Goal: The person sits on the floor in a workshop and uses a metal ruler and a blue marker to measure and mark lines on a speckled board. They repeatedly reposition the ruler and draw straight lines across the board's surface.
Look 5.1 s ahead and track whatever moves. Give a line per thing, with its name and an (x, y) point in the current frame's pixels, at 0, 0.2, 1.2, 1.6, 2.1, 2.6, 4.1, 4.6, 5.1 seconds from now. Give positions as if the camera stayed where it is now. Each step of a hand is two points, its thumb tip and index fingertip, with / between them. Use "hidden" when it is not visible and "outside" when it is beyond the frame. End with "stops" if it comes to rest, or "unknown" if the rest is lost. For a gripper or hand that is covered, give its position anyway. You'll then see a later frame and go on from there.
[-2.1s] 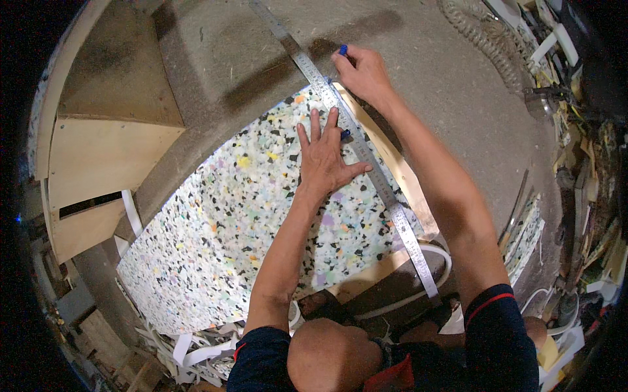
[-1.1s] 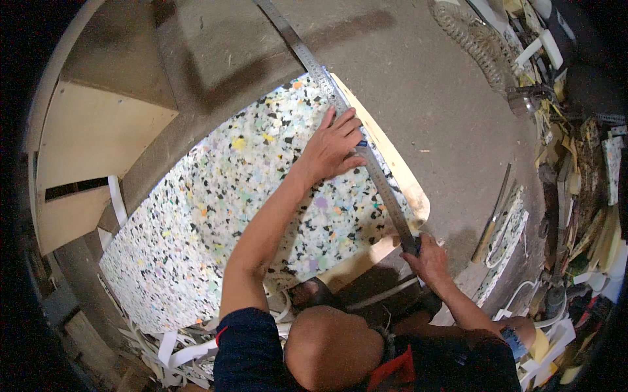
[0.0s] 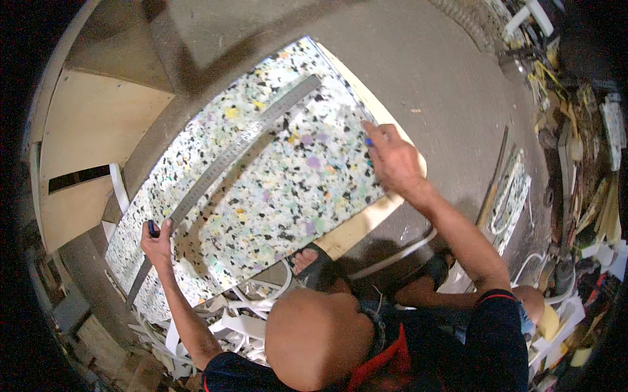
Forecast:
long metal ruler: (218, 165) (214, 154) (198, 156) (190, 167) (182, 175) (186, 175) (186, 176) (179, 179) (214, 149)
blue marker pen: (369, 141) (312, 112) (315, 91) (306, 74) (168, 151) (173, 153) (174, 156) (259, 71) (372, 106)
blue marker cap: (152, 228) (158, 199) (205, 153) (230, 133) hidden hidden hidden (224, 145) (147, 206)
speckled foam board: (240, 176) (240, 176) (240, 176) (240, 176) (240, 176) (240, 176) (240, 176) (240, 176) (235, 192)
left hand: (165, 218)/(157, 232) (171, 192)/(162, 205) (192, 154)/(180, 158) (240, 137)/(226, 141) (238, 142)/(218, 130) (242, 147)/(222, 134) (246, 151)/(228, 137) (226, 152)/(214, 150) (161, 205)/(150, 205)
right hand: (374, 150)/(370, 125) (316, 118)/(316, 88) (312, 94)/(312, 69) (296, 80)/(300, 64) (164, 160)/(169, 159) (170, 166)/(174, 163) (171, 167)/(172, 165) (243, 75)/(244, 59) (340, 113)/(373, 99)

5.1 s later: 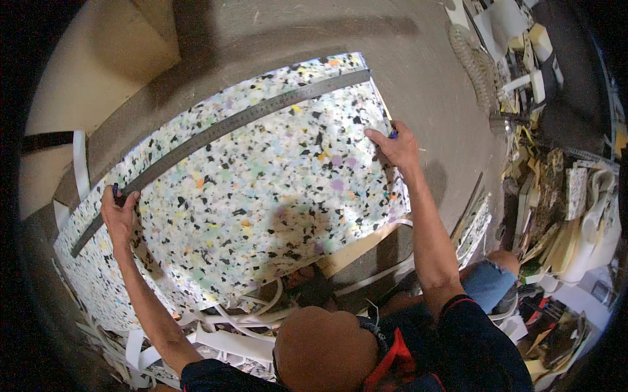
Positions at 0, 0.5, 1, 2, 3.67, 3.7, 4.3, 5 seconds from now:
long metal ruler: (208, 134) (181, 174) (298, 181) (312, 183) (253, 258) stops
blue marker pen: (394, 134) (447, 67) (433, 161) (398, 132) (262, 228) stops
blue marker cap: (116, 191) (120, 293) (202, 263) (203, 250) (203, 282) stops
speckled foam board: (231, 191) (235, 181) (239, 149) (211, 244) stops
left hand: (133, 192)/(119, 189) (135, 280)/(129, 290) (218, 257)/(206, 265) (223, 244)/(209, 252) (226, 279)/(210, 292) stops
right hand: (366, 133)/(392, 127) (418, 69)/(433, 60) (423, 154)/(436, 146) (392, 128)/(407, 115) (256, 244)/(257, 240) stops

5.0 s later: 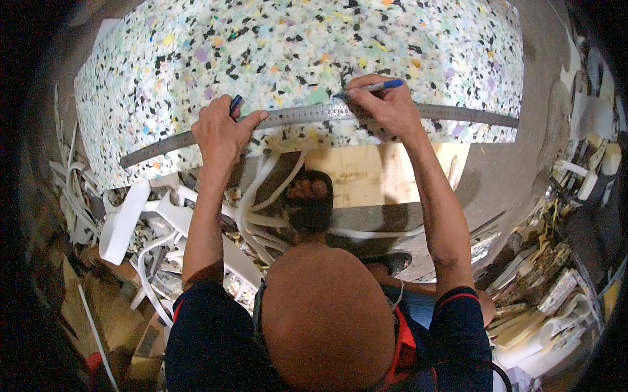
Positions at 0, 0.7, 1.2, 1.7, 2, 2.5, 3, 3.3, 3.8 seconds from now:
long metal ruler: (319, 113) (327, 136) (468, 34) outside (329, 26) (329, 41) (330, 66) (330, 66) (331, 46)
blue marker pen: (370, 88) (380, 129) (501, 205) (371, 175) (348, 152) (357, 164) (348, 195) (349, 195) (354, 199)
blue marker cap: (234, 104) (245, 131) (287, 140) (333, 157) (284, 57) outside outside outside outside
speckled foam board: (299, 64) (299, 64) (312, 37) (279, 45) (293, 55) stops
left hand: (264, 116)/(231, 119) (274, 137)/(245, 134) (276, 150)/(281, 133) (312, 156)/(315, 149) (296, 82)/(291, 48) (321, 31)/outside (315, 24)/outside (316, 23)/outside (318, 28)/outside
right hand: (350, 94)/(349, 94) (370, 145)/(374, 123) (489, 196)/(500, 187) (361, 161)/(382, 150) (333, 143)/(355, 130) (335, 158)/(361, 142) (340, 190)/(357, 175) (343, 191)/(358, 174) (346, 194)/(363, 172)

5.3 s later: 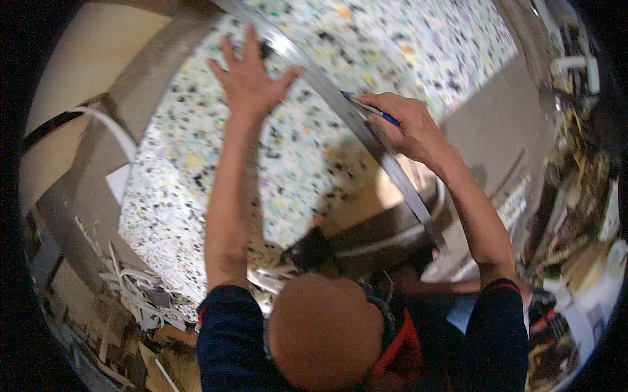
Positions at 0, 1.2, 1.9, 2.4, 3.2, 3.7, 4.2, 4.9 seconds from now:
long metal ruler: (339, 104) (321, 82) (350, 114) (291, 176) (300, 230) (290, 191) (290, 179) (286, 201)
blue marker pen: (374, 110) outside (444, 187) (458, 125) (531, 41) (444, 127) (382, 144) (370, 139)
blue marker cap: (266, 49) (272, 50) (294, 64) (311, 172) (228, 272) (221, 272) (215, 264) (215, 265)
speckled foam board: (299, 103) (299, 103) (299, 103) (293, 96) (310, 83) (294, 107) stops
left hand: (300, 70)/(251, 28) (304, 72)/(252, 27) (316, 82)/(288, 37) (320, 181)/(299, 170) (242, 265)/(230, 270) (233, 264)/(225, 273) (228, 258)/(219, 267) (231, 258)/(221, 267)
right hand: (373, 117)/(362, 101) outside (436, 186)/(433, 179) (445, 123)/(447, 126) (506, 17)/(506, 28) (433, 123)/(442, 112) (379, 142)/(391, 114) (366, 140)/(377, 108)

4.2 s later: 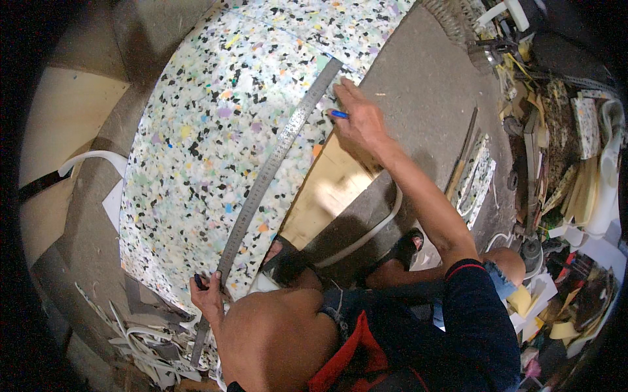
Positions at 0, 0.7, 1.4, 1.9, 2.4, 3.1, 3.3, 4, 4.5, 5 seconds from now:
long metal ruler: (263, 181) (260, 189) (243, 230) (237, 248) stops
blue marker pen: (337, 114) (326, 115) (337, 99) (227, 191) (221, 175) (224, 219) (222, 225) stops
blue marker cap: (199, 281) (200, 282) (206, 274) (207, 267) stops
left hand: (212, 272)/(205, 284) (215, 272)/(206, 284) (224, 268)/(213, 283) (226, 264)/(214, 275) stops
right hand: (334, 113)/(338, 86) (323, 117)/(326, 87) (327, 106)/(324, 82) (214, 194)/(226, 198) (217, 192)/(220, 188) (223, 237)/(224, 233) (222, 242)/(223, 238) (224, 242)/(226, 240) (223, 243)/(225, 239) (218, 239)/(220, 236)

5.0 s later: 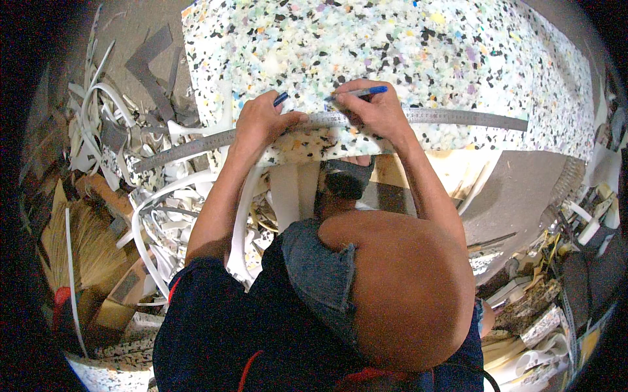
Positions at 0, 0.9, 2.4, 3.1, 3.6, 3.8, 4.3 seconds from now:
long metal ruler: (329, 120) outside outside outside stops
blue marker pen: (359, 93) (464, 2) outside outside stops
blue marker cap: (280, 99) (213, 4) outside stops
left hand: (303, 119)/(273, 115) (243, 8)/(214, 14) outside outside stops
right hand: (340, 97)/(339, 96) (448, 9)/outside outside outside stops

